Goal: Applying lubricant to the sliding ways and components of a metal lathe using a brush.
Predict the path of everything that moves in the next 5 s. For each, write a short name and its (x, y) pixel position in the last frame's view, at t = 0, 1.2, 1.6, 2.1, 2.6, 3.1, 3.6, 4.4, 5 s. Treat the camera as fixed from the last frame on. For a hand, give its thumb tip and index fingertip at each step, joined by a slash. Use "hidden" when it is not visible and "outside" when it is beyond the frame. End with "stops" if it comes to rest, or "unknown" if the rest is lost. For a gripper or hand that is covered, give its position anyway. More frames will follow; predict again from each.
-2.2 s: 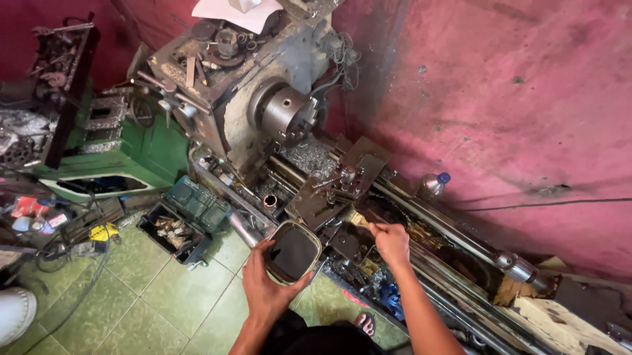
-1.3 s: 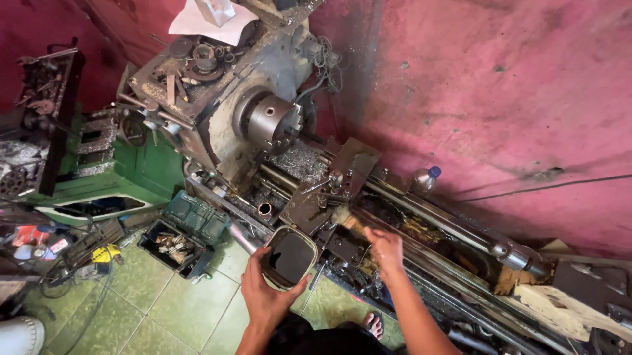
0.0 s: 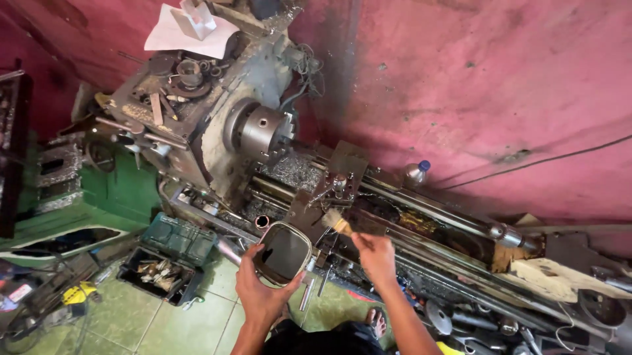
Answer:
rectangular oil container: (282, 253) (299, 256) (303, 252) (305, 252) (299, 254) (318, 265) (328, 270) (322, 268) (317, 272)
paintbrush with red-tipped wooden handle: (344, 228) (357, 219) (365, 222) (356, 221) (354, 220) (349, 259) (356, 265) (375, 251) (370, 248)
left hand: (300, 273)/(261, 246) (318, 275)/(277, 247) (321, 271)/(282, 244) (322, 272)/(283, 244) (318, 275)/(278, 247) (332, 290)/(298, 246) (345, 294)/(306, 248) (340, 291)/(299, 248) (335, 296)/(293, 254)
right hand: (354, 238)/(351, 237) (363, 225)/(362, 224) (373, 228)/(372, 227) (372, 247)/(365, 228) (374, 236)/(361, 222) (354, 268)/(356, 261) (352, 266)/(356, 264) (386, 246)/(385, 245) (381, 242)/(381, 243)

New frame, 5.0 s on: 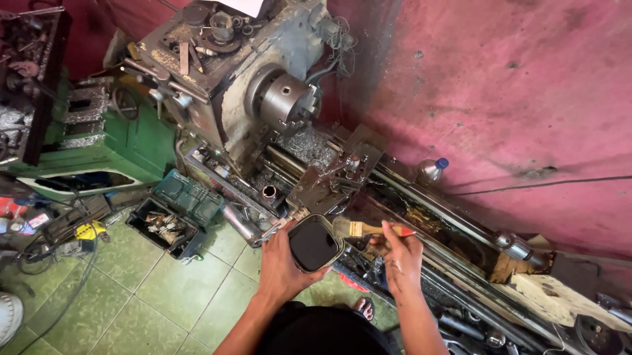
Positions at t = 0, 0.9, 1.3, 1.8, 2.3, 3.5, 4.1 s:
paintbrush with red-tipped wooden handle: (371, 230) (389, 148) (385, 156) (387, 173) (367, 186) (382, 188) (392, 181)
right hand: (384, 227)/(383, 228) (397, 141)/(398, 147) (394, 149)/(396, 151) (399, 172)/(401, 170) (369, 185)/(371, 187) (389, 190)/(390, 191) (400, 182)/(399, 186)

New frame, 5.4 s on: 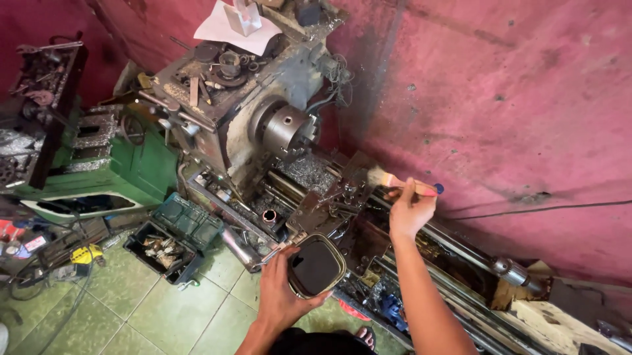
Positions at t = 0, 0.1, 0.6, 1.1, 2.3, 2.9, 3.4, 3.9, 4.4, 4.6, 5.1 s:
paintbrush with red-tipped wooden handle: (399, 183) (390, 183) (397, 191) (397, 178) (377, 220) (384, 223) (376, 223) (375, 200) (356, 155) (357, 156) (346, 148)
left hand: (328, 294)/(299, 250) (328, 294)/(298, 250) (327, 293)/(297, 249) (328, 292)/(298, 248) (327, 292)/(297, 248) (325, 289)/(296, 248) (325, 289)/(295, 248) (317, 290)/(285, 250) (320, 293)/(289, 250) (323, 290)/(291, 247) (325, 284)/(293, 242)
right hand: (411, 178)/(410, 181) (398, 176)/(398, 178) (405, 185)/(410, 188) (406, 167)/(405, 172) (389, 224)/(389, 225) (400, 225)/(405, 230) (387, 221)/(389, 224) (386, 201)/(388, 210) (360, 143)/(361, 146) (357, 144)/(359, 145) (348, 141)/(342, 138)

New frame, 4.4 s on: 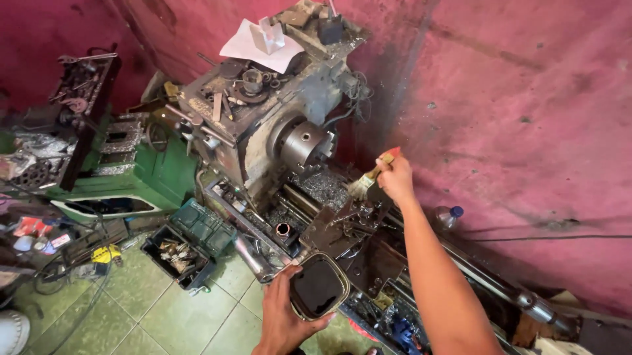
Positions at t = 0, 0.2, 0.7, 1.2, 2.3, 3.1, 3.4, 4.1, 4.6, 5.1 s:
rectangular oil container: (319, 286) (321, 282) (322, 276) (326, 247) (327, 250) (333, 252) (326, 254) (336, 256) stops
paintbrush with red-tipped wooden handle: (373, 174) (374, 175) (363, 167) (335, 193) (381, 178) (338, 185) (352, 183) (396, 222) (397, 224) (415, 225)
left hand: (331, 316)/(302, 268) (334, 312)/(304, 266) (336, 306)/(306, 261) (342, 269)/(306, 234) (346, 270)/(308, 236) (352, 272)/(313, 237) (346, 275)/(307, 241) (353, 280)/(317, 243) stops
right hand: (378, 162)/(379, 165) (375, 163)/(377, 164) (366, 160)/(360, 156) (352, 190)/(339, 194) (383, 164)/(382, 174) (348, 189)/(340, 190) (362, 178)/(350, 179) (406, 218)/(405, 221) (410, 228)/(417, 228) (421, 224)/(425, 227)

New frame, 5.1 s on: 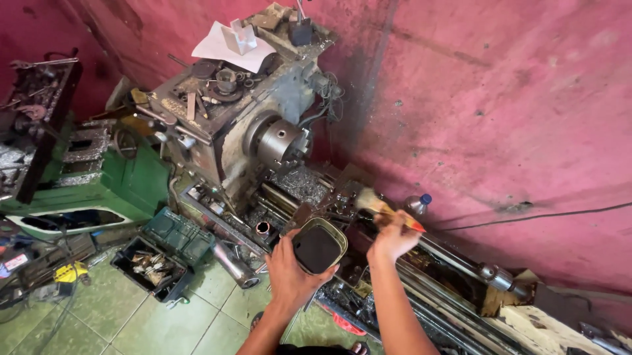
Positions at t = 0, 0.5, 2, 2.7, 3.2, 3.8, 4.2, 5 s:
rectangular oil container: (319, 246) (329, 256) (286, 255) (273, 251) (277, 250) (273, 250) (277, 250) (296, 257)
paintbrush with red-tipped wooden handle: (389, 212) (393, 211) (337, 235) (336, 237) (349, 239) (341, 243) (355, 242) (384, 238)
left hand: (337, 268)/(300, 235) (342, 282)/(311, 238) (304, 281)/(268, 243) (292, 266)/(254, 240) (296, 267)/(258, 239) (294, 266)/(256, 239) (296, 267)/(259, 239) (312, 275)/(279, 244)
right hand: (394, 211)/(398, 213) (403, 207)/(409, 208) (337, 240)/(335, 245) (341, 244)/(332, 246) (350, 244)/(345, 244) (348, 252)/(340, 248) (357, 248)/(352, 244) (382, 250)/(380, 242)

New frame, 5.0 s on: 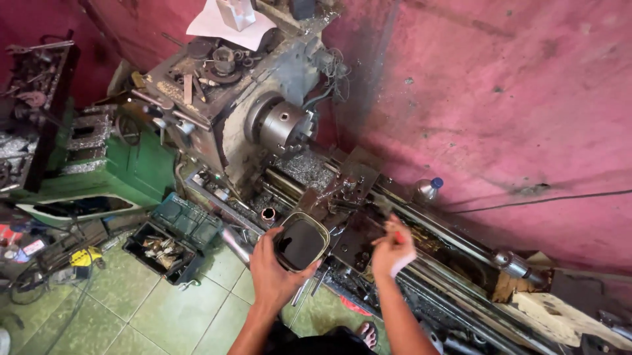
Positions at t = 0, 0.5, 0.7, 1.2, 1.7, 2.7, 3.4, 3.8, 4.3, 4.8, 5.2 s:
rectangular oil container: (300, 243) (301, 235) (305, 232) (310, 229) (309, 230) (308, 228) (305, 228) (298, 225) (283, 228) (283, 228) (289, 226)
paintbrush with red-tipped wooden handle: (391, 222) (374, 225) (383, 219) (371, 233) (363, 232) (381, 225) (360, 245) (355, 239) (358, 242) (371, 228) (362, 232)
left hand: (317, 261)/(283, 230) (318, 255)/(283, 223) (321, 251)/(286, 220) (325, 249)/(293, 215) (326, 250)/(291, 223) (327, 251)/(290, 219) (323, 252)/(287, 218) (319, 248)/(280, 217) (305, 246)/(263, 220) stops
right hand: (389, 234)/(387, 226) (385, 224)/(381, 226) (397, 222)/(393, 221) (377, 231)/(376, 233) (366, 229)/(364, 232) (384, 228)/(387, 227) (358, 247)/(359, 247) (360, 240)/(357, 240) (360, 240)/(357, 239) (374, 232)/(374, 232) (362, 229)/(366, 234)

